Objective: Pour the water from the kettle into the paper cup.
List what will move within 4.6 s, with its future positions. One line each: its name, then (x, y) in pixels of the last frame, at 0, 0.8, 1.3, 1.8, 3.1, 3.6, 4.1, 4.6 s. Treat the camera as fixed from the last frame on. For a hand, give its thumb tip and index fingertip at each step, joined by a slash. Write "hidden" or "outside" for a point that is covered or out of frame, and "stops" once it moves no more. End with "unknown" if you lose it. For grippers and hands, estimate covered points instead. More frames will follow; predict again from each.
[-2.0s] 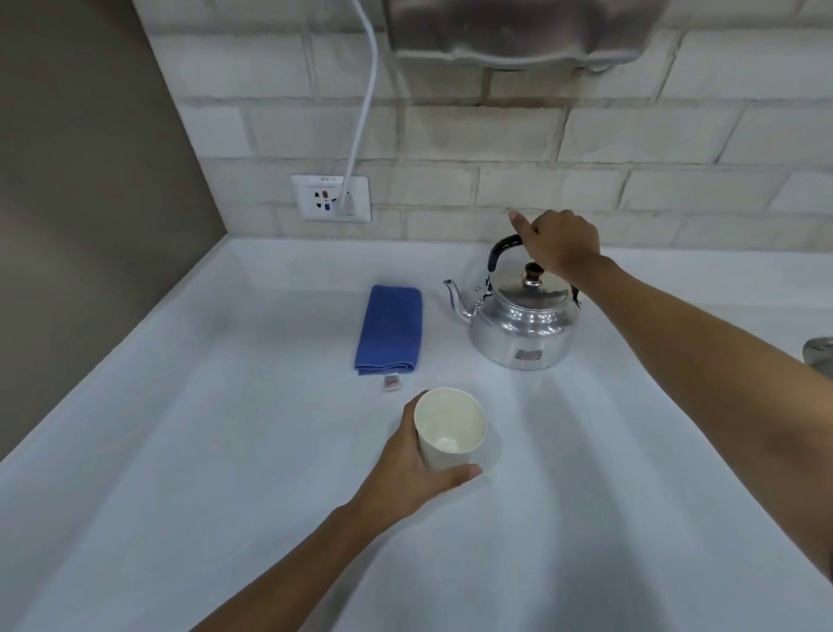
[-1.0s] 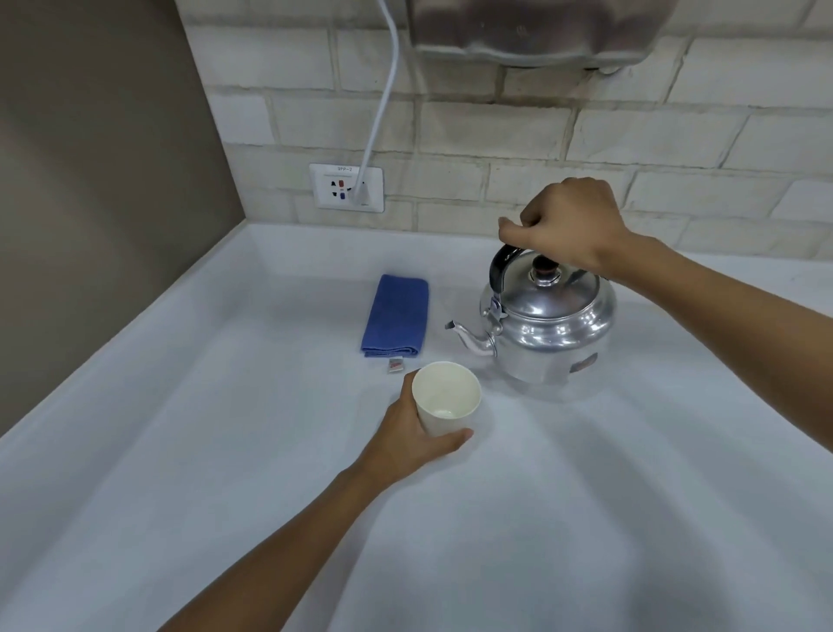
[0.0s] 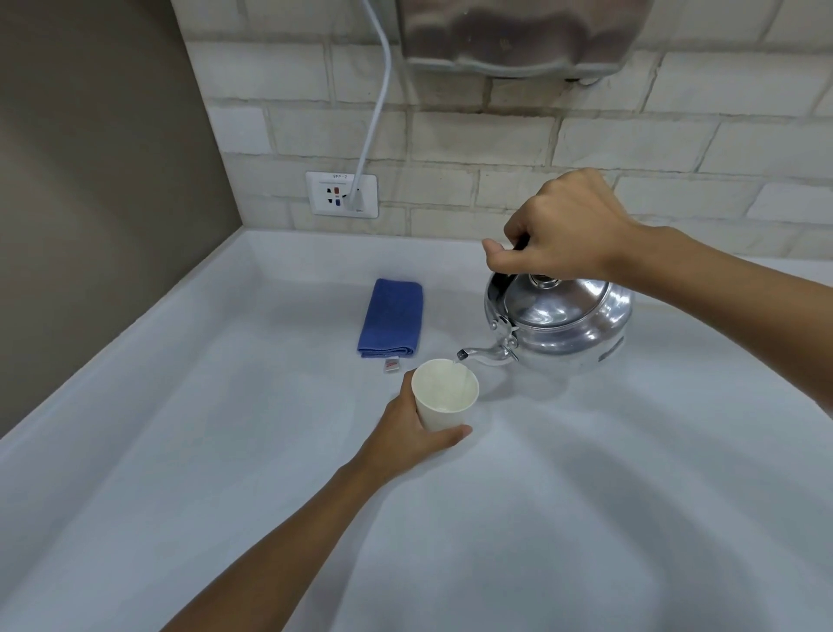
silver kettle with black handle: (561, 317) (565, 312) (565, 312) (571, 309) (575, 302) stops
right hand: (493, 239)/(554, 240) (495, 236)/(553, 240) (498, 237)/(554, 242) (502, 232)/(559, 239) (501, 225)/(561, 234) stops

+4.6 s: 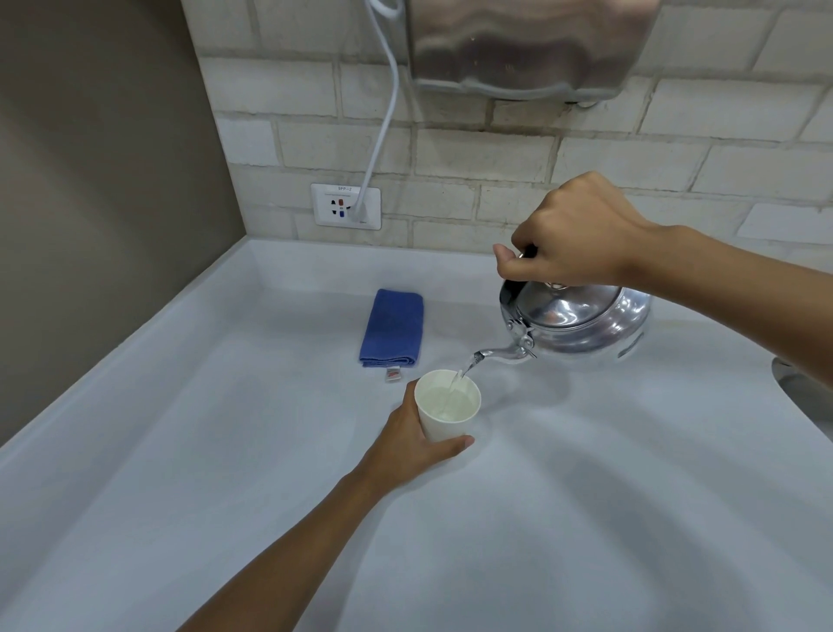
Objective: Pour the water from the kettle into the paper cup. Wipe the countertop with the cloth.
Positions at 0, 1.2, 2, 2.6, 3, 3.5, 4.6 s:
silver kettle with black handle: (577, 315) (522, 322) (513, 322) stops
folded blue cloth: (393, 328) (393, 328) (393, 328) (393, 328) (397, 330) (408, 349) (374, 371)
left hand: (476, 439)/(441, 380) (476, 441)/(441, 382) (476, 440)/(441, 381) (357, 381)/(373, 337) (401, 314)/(392, 293) (437, 350)/(441, 327) (398, 365)/(403, 341)
right hand: (505, 238)/(566, 248) (524, 229)/(550, 249) (514, 220)/(530, 253) (499, 414)/(516, 383) (503, 414)/(515, 379) (502, 417)/(513, 382) (496, 416)/(510, 383)

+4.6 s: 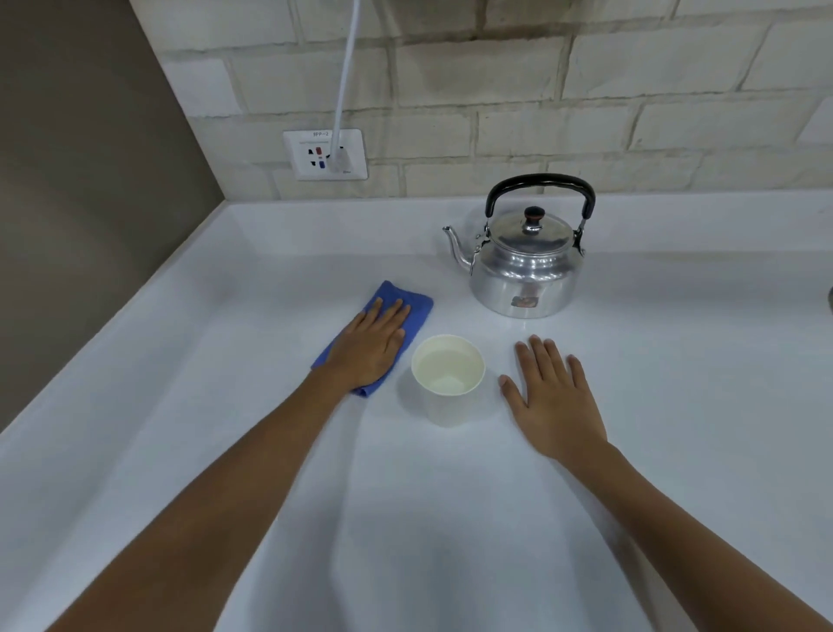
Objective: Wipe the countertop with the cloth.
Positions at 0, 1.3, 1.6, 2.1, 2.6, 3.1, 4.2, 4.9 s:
folded blue cloth: (375, 337) (373, 521) (404, 532) (468, 551) (460, 545) (572, 445) (499, 371) (554, 445)
left hand: (399, 330)/(403, 302) (403, 497)/(396, 448) (443, 527)/(427, 484) (430, 479)/(430, 426) (372, 389)/(360, 355) stops
right hand: (507, 379)/(522, 340) (508, 380)/(526, 342) (508, 379)/(525, 342) (542, 386)/(550, 351) (421, 490)/(465, 432) (534, 408)/(554, 364) (463, 360)/(448, 321) (520, 417)/(516, 370)

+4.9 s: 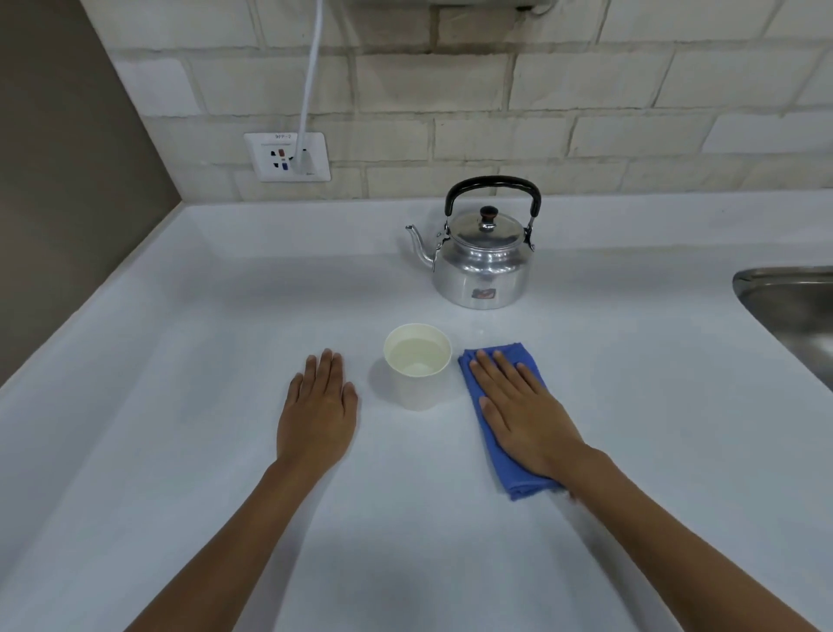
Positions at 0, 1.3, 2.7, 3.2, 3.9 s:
folded blue cloth: (515, 418) (502, 462) (324, 408) (360, 358) (361, 304)
left hand: (344, 383)/(331, 350) (505, 437)/(497, 398) (345, 375)/(332, 339) (385, 339)/(389, 305) (380, 284)/(377, 261)
right hand: (485, 396)/(479, 354) (528, 353)/(521, 327) (517, 358)/(519, 327) stops

